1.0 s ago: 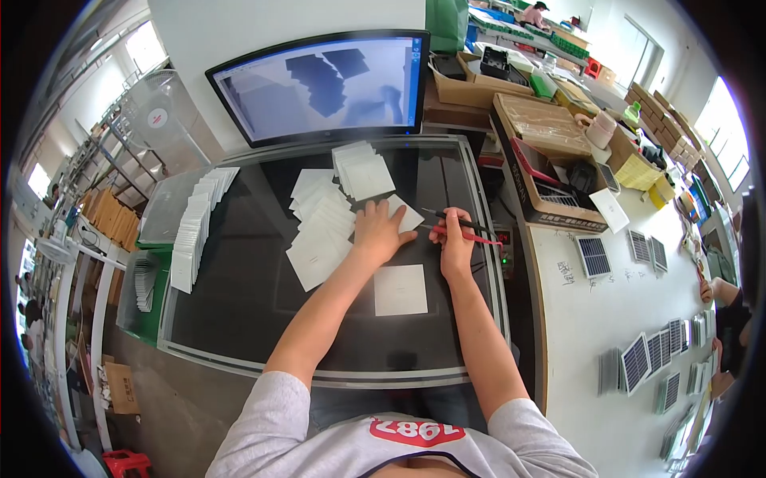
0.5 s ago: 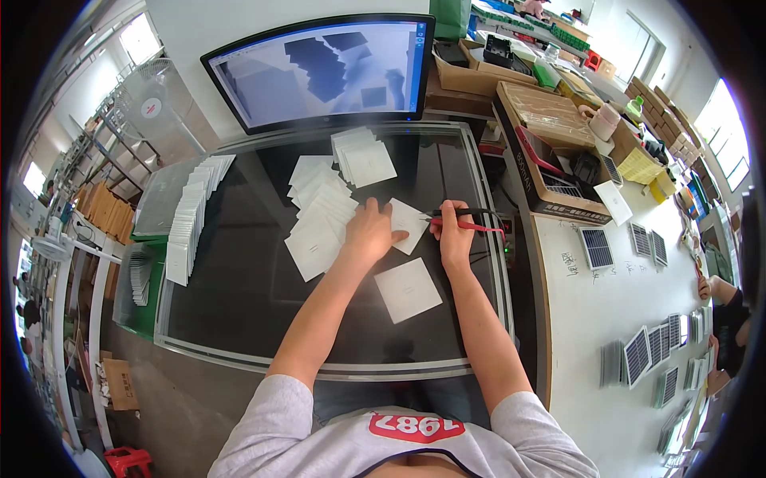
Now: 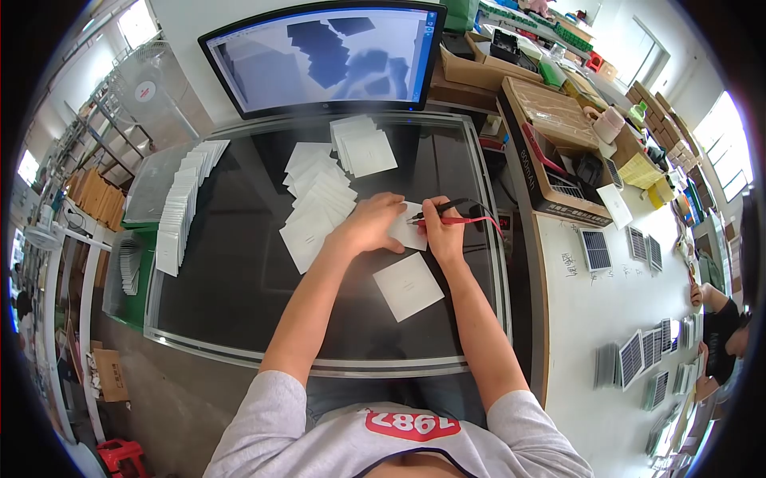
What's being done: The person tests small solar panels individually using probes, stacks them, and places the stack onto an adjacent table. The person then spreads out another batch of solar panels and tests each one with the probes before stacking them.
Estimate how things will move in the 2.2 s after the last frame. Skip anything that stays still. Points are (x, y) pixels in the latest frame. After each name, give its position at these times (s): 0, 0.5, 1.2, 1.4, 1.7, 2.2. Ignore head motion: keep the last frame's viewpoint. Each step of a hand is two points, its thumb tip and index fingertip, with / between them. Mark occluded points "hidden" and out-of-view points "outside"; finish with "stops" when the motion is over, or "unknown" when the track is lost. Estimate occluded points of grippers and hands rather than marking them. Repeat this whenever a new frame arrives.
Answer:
red and black test probes: (445, 216) (460, 214) (470, 214) (470, 211) (471, 214) (444, 218)
small white square solar panel: (409, 226) (411, 224) (408, 298) stops
small white square solar panel: (371, 153) (371, 153) (371, 153) (377, 153) (417, 222) (410, 222)
left hand: (395, 246)/(402, 205) (407, 251)/(405, 210) (406, 247)/(408, 200) (387, 177)/(368, 149) (396, 226)/(406, 215) (407, 250)/(407, 202)
right hand: (425, 202)/(424, 211) (447, 195)/(441, 202) (462, 194)/(454, 200) (464, 190)/(456, 196) (462, 195)/(455, 201) (424, 204)/(424, 213)

